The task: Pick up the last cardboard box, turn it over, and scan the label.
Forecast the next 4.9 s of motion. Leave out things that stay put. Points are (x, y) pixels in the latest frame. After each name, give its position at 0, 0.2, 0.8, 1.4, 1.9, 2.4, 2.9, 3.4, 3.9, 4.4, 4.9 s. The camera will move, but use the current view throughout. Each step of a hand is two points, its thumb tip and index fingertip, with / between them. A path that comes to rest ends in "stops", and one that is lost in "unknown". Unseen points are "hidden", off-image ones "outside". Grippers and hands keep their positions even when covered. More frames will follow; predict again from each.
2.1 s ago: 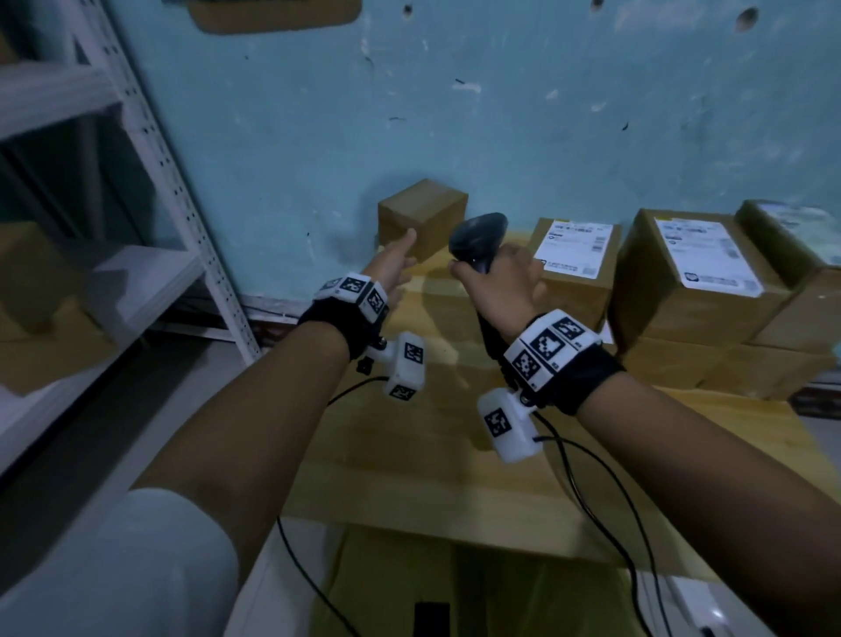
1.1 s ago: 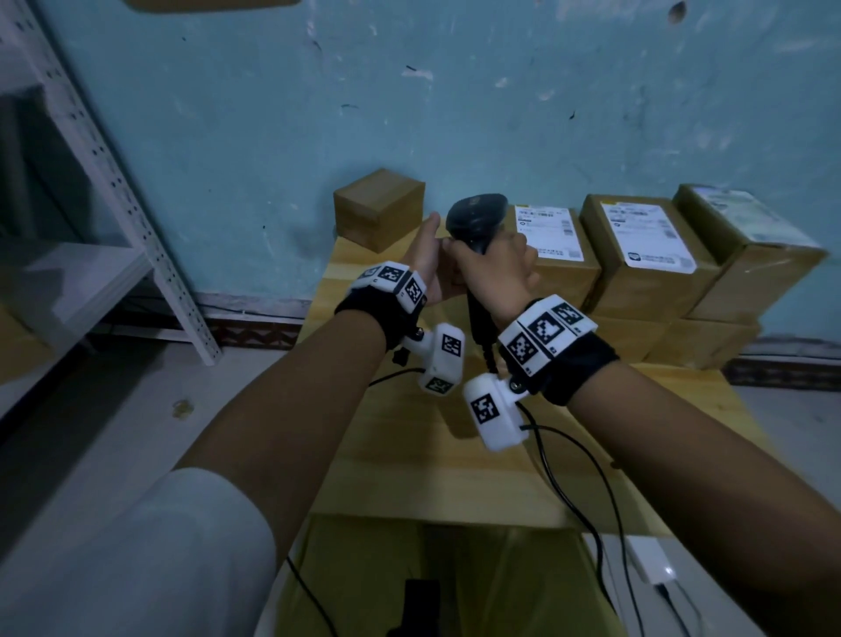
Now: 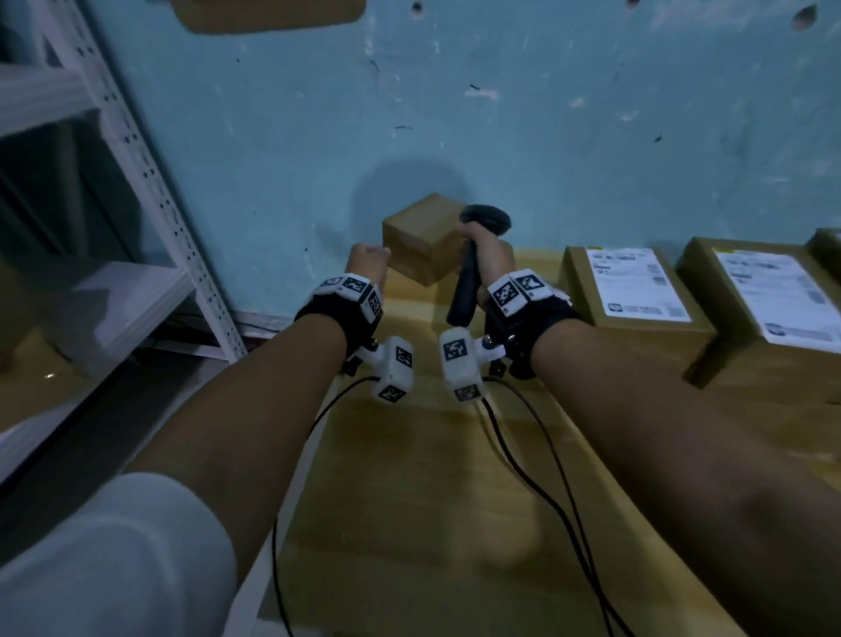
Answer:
black barcode scanner: (470, 260) (463, 278) (468, 300) (491, 305) (533, 341) (545, 354) (551, 350) (533, 355) (531, 367) (539, 374) (535, 390)
small narrow cardboard box: (424, 238) (424, 238) (437, 237) (394, 230) (437, 300) (433, 355) (455, 328) (450, 334) (462, 356) (470, 346) (467, 353)
left hand: (387, 251)/(396, 255) (418, 243)/(375, 216) (439, 243)/(396, 218) (361, 233)/(374, 257) (376, 343)/(372, 291) (388, 312)/(436, 340) (417, 347)/(430, 335) (417, 336)/(420, 312) (462, 371)/(446, 336) (480, 390)/(449, 328) (479, 406)/(428, 340)
right hand: (452, 231)/(455, 245) (440, 250)/(447, 266) (458, 272)/(470, 285) (468, 278)/(473, 292) (514, 305)/(512, 312) (522, 318)/(521, 325) (528, 320)/(530, 321) (509, 330)/(502, 324) (507, 344)/(499, 339) (513, 349)/(506, 344) (504, 378)/(494, 371)

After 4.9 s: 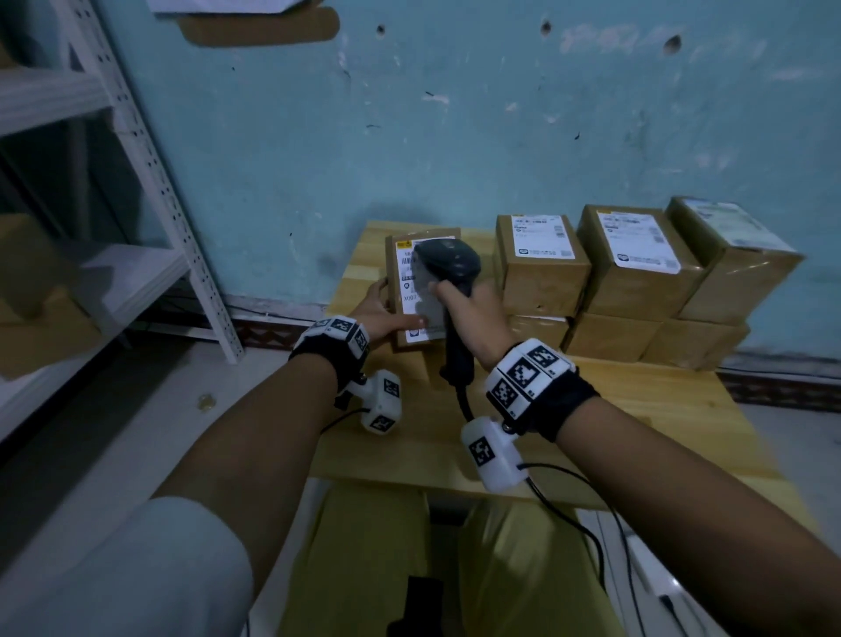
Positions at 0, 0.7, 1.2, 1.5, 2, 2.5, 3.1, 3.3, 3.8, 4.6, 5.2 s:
black barcode scanner: (453, 296) (448, 306) (450, 302) (449, 304) (455, 301) (461, 305) (466, 309) (467, 311) (469, 306) (477, 300) (464, 302)
small narrow cardboard box: (415, 289) (415, 278) (415, 279) (415, 279) (416, 279) (417, 281) (418, 279) (418, 278) (419, 277) (444, 283) (453, 276)
left hand: (423, 325)/(387, 284) (421, 318)/(396, 281) (420, 312)/(389, 279) (426, 314)/(395, 281) (422, 314)/(393, 278) (420, 316)/(385, 278) (430, 319)/(387, 276) (436, 316)/(387, 275) (424, 317)/(384, 278) (450, 262)/(433, 287) (407, 216)/(376, 250)
right hand: (431, 285)/(427, 286) (421, 299)/(425, 311) (423, 297)/(422, 305) (419, 301)/(426, 314) (427, 292)/(438, 310) (434, 295)/(443, 313) (437, 304)/(451, 321) (438, 309)/(450, 323) (440, 307)/(442, 311) (452, 293)/(455, 278) (436, 302)/(452, 274)

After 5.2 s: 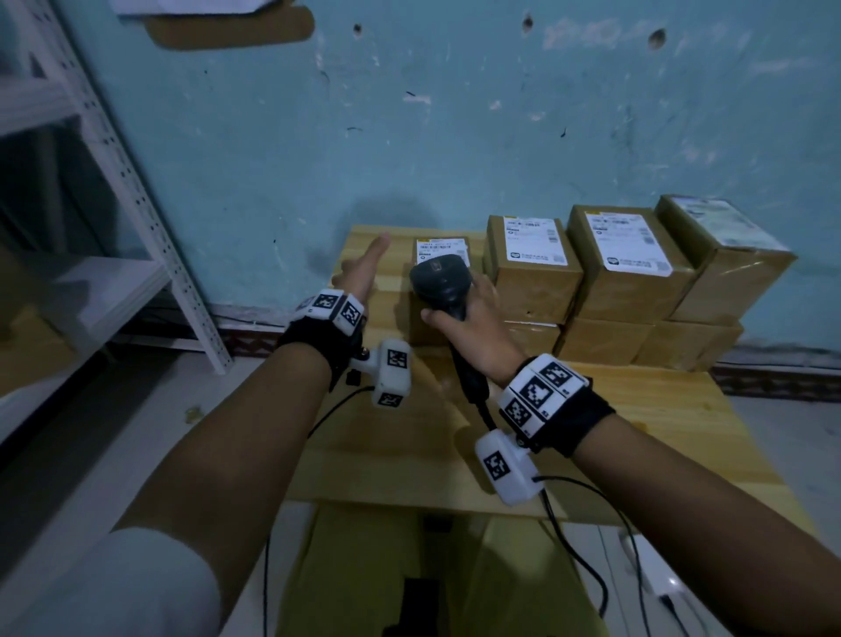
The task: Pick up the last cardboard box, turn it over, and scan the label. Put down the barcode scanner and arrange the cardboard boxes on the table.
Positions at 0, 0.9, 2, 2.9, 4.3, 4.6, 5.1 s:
black barcode scanner: (451, 311) (401, 374) (413, 392) (413, 392) (423, 403) (425, 411) (425, 411)
left hand: (389, 224)/(359, 258) (398, 338)/(393, 347) (403, 361)/(406, 361) (403, 356)/(404, 361) (409, 333)/(405, 334) (416, 285)/(407, 284) (425, 284)/(433, 280)
right hand: (421, 313)/(438, 282) (412, 435)/(438, 402) (417, 453)/(443, 411) (417, 454)/(443, 416) (408, 403)/(443, 400) (431, 307)/(450, 286) (428, 300)/(442, 275)

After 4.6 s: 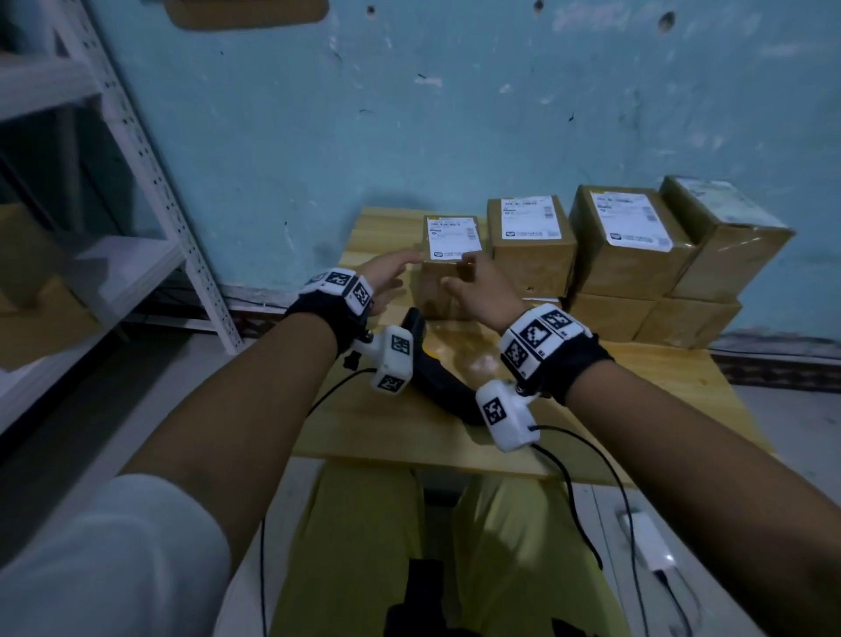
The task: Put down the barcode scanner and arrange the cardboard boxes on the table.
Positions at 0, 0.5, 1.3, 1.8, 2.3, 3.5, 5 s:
small narrow cardboard box: (451, 260) (450, 255) (413, 245) (381, 223) (377, 205) (374, 184) (368, 190)
left hand: (425, 259)/(417, 260) (434, 257)/(442, 255) (403, 240)/(414, 233) (366, 229)/(367, 211) (355, 215)/(359, 200) (386, 171)/(362, 151) (494, 243)/(496, 252)
right hand: (440, 279)/(458, 261) (437, 273)/(451, 250) (387, 260)/(415, 243) (367, 244)/(391, 219) (368, 216)/(393, 195) (361, 191)/(397, 160) (529, 229)/(545, 216)

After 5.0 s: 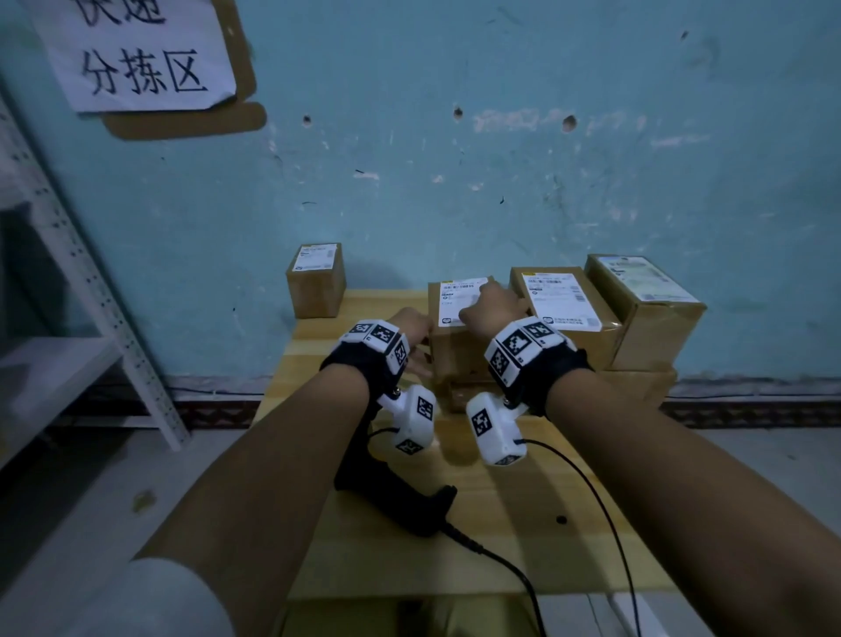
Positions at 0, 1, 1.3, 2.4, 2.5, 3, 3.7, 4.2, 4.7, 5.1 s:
medium labeled cardboard box: (463, 326) (375, 263) (374, 285) (361, 282) stops
larger labeled cardboard box: (565, 313) (565, 313) (565, 313) (565, 313) (565, 313) (565, 313) (551, 316) (545, 316) (536, 314) (479, 277)
left hand: (434, 331)/(438, 338) (358, 277)/(364, 266) (364, 303)/(361, 289) (359, 306)/(356, 300) (360, 307)/(358, 299) (408, 284)/(419, 277) (549, 330)/(540, 308) (541, 340)/(545, 330) (530, 332)/(533, 323) (460, 301)/(469, 287)
right hand: (466, 316)/(481, 301) (368, 276)/(378, 255) (362, 289)/(380, 273) (358, 304)/(375, 291) (362, 299)/(385, 286) (402, 269)/(422, 256) (596, 323)/(590, 323) (583, 326)/(581, 323) (568, 328)/(567, 316) (491, 286)/(497, 277)

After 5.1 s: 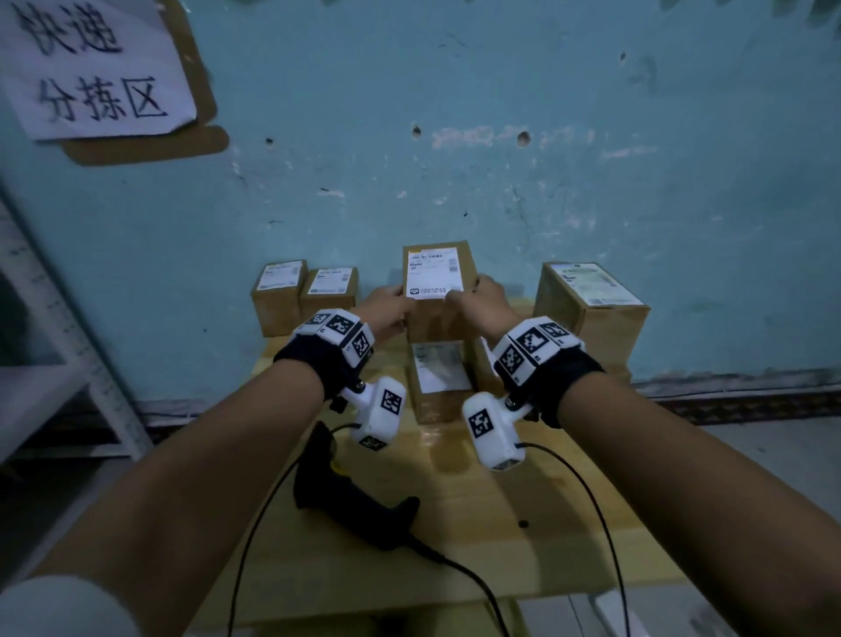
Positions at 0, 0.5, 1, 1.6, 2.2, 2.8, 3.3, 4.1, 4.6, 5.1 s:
larger labeled cardboard box: (439, 289) (394, 273) (390, 300) (378, 287) (367, 282) (363, 296) (363, 296) (363, 296) (363, 296) hidden
small flat cardboard box: (440, 380) (440, 380) (440, 380) (440, 380) (440, 380) (440, 380) (444, 380) (424, 377) (364, 272) (282, 246)
left hand: (416, 313)/(426, 299) (378, 296)/(384, 279) (371, 332)/(374, 328) (367, 331)/(361, 314) (369, 328)/(357, 320) (385, 324)/(385, 315) (421, 343)/(420, 349) (415, 354)/(422, 371) (335, 274)/(338, 276) (255, 252)/(260, 247)
right hand: (443, 298)/(451, 288) (402, 262)/(413, 269) (403, 292)/(409, 305) (391, 294)/(393, 306) (385, 296)/(386, 304) (416, 299)/(423, 308) (443, 357)/(448, 360) (415, 349)/(416, 365) (365, 282)/(360, 279) (285, 244)/(283, 245)

